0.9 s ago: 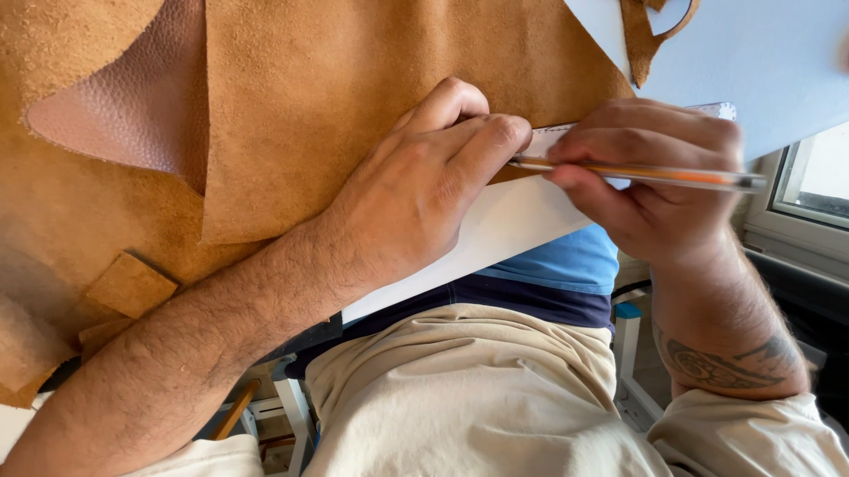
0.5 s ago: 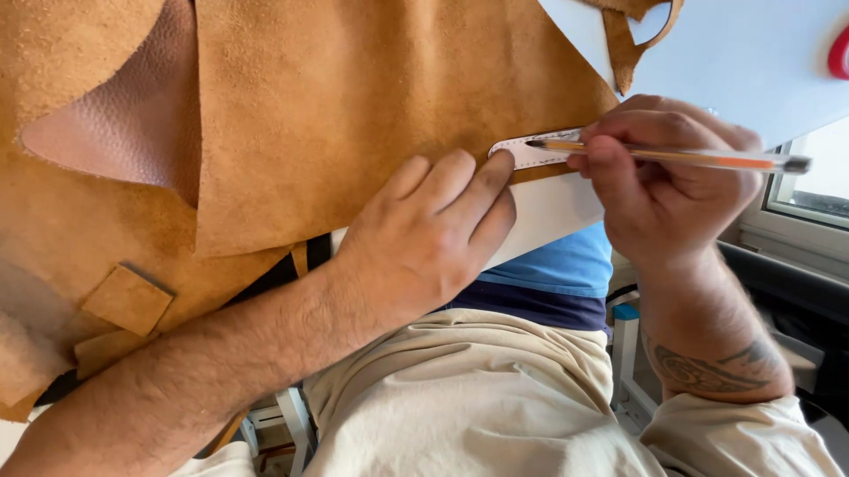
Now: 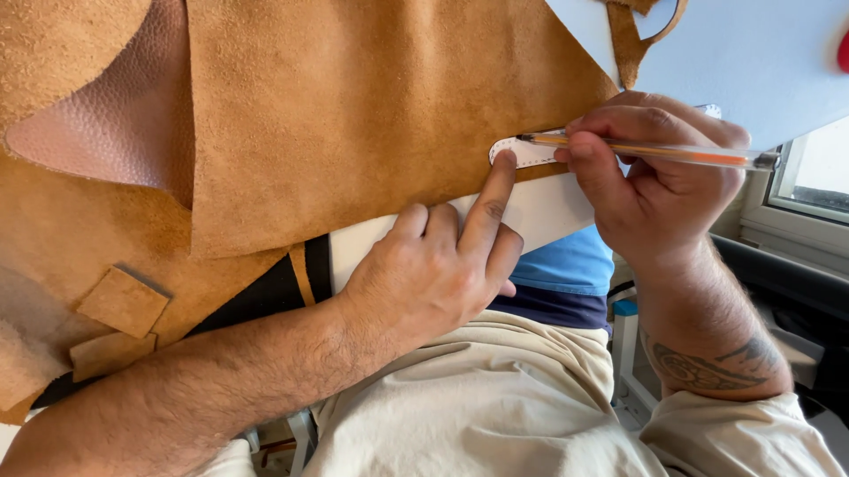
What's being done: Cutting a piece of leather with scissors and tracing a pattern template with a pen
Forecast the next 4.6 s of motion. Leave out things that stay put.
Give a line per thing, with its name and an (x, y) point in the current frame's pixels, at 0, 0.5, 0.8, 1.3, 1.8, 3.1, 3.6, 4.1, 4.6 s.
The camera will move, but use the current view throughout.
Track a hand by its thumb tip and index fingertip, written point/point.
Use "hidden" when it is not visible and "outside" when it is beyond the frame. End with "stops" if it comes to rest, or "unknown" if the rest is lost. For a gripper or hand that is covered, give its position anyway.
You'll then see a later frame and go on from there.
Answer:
orange ballpoint pen: (646, 150) (628, 152) (615, 160) (607, 171) (604, 173) outside outside outside outside
white paper strip template: (557, 144) (557, 144) (557, 144) (557, 144) (557, 144) (637, 128) outside outside outside
red-handled scissors: (842, 53) (842, 53) (842, 53) (842, 53) (842, 53) (842, 53) (842, 53) outside outside
large tan leather hide: (305, 126) (305, 126) (305, 126) (305, 126) (305, 126) (305, 126) (305, 126) (242, 48) (223, 96)
left hand: (524, 280)/(473, 242) (496, 250)/(483, 242) (488, 243)/(478, 247) (508, 295)/(496, 243) (501, 315)/(566, 228) (608, 159)/(610, 113) outside (541, 84)/outside (481, 264)/(476, 155)
right hand: (576, 123)/(585, 129) (553, 127)/(568, 133) (539, 139)/(550, 145) (534, 153)/(545, 158) (528, 152)/(540, 164) outside/(824, 106) outside outside (847, 65)/outside

